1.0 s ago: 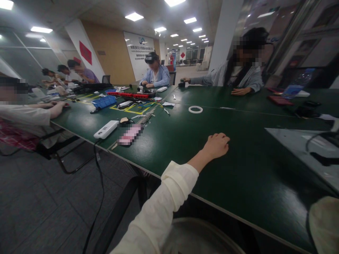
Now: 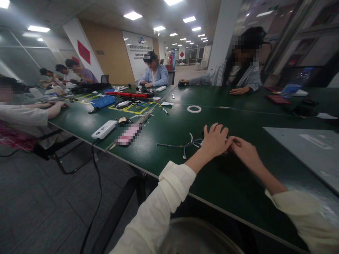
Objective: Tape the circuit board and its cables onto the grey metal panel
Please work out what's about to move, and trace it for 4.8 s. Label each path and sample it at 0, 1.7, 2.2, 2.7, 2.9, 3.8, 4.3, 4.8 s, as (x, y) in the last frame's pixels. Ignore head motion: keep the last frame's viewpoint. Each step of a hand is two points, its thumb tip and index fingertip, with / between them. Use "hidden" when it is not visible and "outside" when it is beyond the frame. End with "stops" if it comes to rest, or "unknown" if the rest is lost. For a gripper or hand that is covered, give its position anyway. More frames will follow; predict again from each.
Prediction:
circuit board in black bracket with cables: (221, 147) (207, 145) (207, 144) (207, 144) (207, 144) (206, 147) stops
grey metal panel: (314, 151) hidden hidden (298, 145) (294, 150) (320, 188) (323, 192) (323, 194)
left hand: (233, 137)/(228, 131) (230, 145)/(225, 144) (229, 145)/(225, 144) (230, 145)/(225, 145) (230, 144)/(226, 145) (227, 142)/(223, 135) (221, 143)/(218, 138) (215, 140)/(218, 136)

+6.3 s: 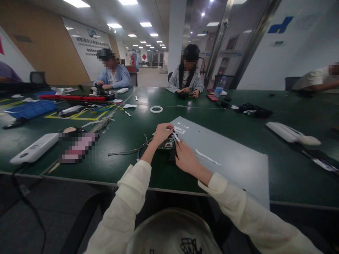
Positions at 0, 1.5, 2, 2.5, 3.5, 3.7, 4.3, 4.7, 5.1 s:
circuit board in black bracket with cables: (166, 144) hidden (157, 153) (152, 155) (159, 151) (164, 150) (165, 149) stops
grey metal panel: (218, 156) (214, 157) (204, 157) (190, 149) (184, 145) stops
white tape strip: (208, 158) (208, 158) (208, 158) (208, 158) (180, 142) (179, 141) (181, 143) (181, 141) (187, 140)
right hand: (174, 154)/(174, 142) (254, 163)/(252, 155) (244, 151)/(241, 146) (218, 138)/(217, 134) (185, 147)/(183, 147) (185, 145)/(183, 146) (185, 151)/(183, 149) (182, 149)/(180, 149) (189, 141)/(187, 143)

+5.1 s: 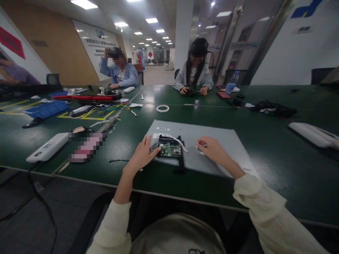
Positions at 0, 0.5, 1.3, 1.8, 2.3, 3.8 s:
circuit board in black bracket with cables: (170, 149) (167, 154) (168, 154) (180, 153) (183, 148) (181, 146)
grey metal panel: (193, 147) (189, 150) (184, 153) stops
white tape strip: (200, 149) (204, 148) (212, 136) (212, 134) (208, 135) (205, 138)
left hand: (159, 148)/(150, 136) (155, 154)/(144, 140) (165, 165)/(167, 151) (177, 162)/(179, 149) (181, 157)/(182, 145) (158, 151)/(156, 146)
right hand: (198, 144)/(196, 146) (202, 139)/(202, 142) (209, 131)/(206, 133) (209, 134)/(207, 131) (206, 134)/(204, 133) (205, 137)/(203, 136)

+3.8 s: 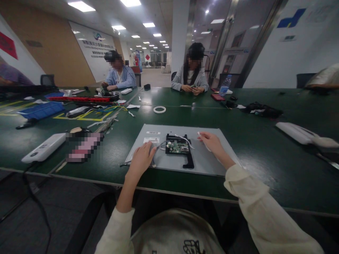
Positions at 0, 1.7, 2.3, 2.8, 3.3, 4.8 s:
white tape strip: (199, 135) (193, 141) (194, 143) hidden hidden hidden
left hand: (155, 149)/(154, 145) (220, 203)/(234, 194) unknown
right hand: (200, 136)/(198, 135) (196, 140)/(193, 135) (197, 137)/(194, 131) (193, 135)/(190, 134) (186, 137)/(186, 135) (187, 136)/(185, 132)

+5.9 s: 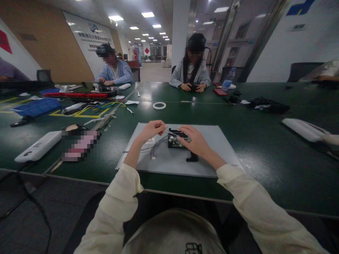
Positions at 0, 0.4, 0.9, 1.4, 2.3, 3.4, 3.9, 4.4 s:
white tape strip: (169, 131) (175, 135) (177, 130) (178, 129) (187, 133) (192, 135) stops
white tape backing piece: hidden hidden hidden hidden (166, 117) (162, 123) (123, 107) (105, 116)
left hand: (168, 127)/(165, 130) (173, 127)/(170, 131) (176, 126)/(174, 130) (178, 126)/(178, 128) (166, 125)/(171, 122) (166, 121)/(167, 122) (134, 110)/(134, 110) (105, 118)/(104, 113)
right hand: (179, 138)/(177, 130) (180, 136)/(179, 138) (181, 133)/(180, 135) (183, 132)/(180, 133) (189, 135)/(193, 136) (194, 133)/(192, 134) stops

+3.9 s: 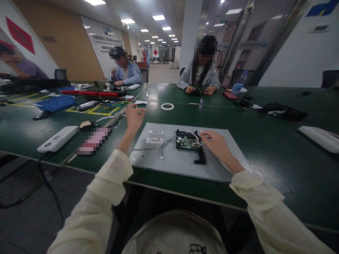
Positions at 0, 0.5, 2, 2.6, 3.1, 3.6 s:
white tape strip: (202, 138) (201, 136) (202, 135) (201, 130) (198, 132) (199, 135)
white tape backing piece: (135, 107) (116, 114) hidden hidden hidden hidden
left hand: (144, 110)/(145, 110) (116, 116)/(116, 111) (191, 128)/(192, 130) (192, 123)/(195, 115) (195, 123)/(196, 127) (188, 120)/(190, 118)

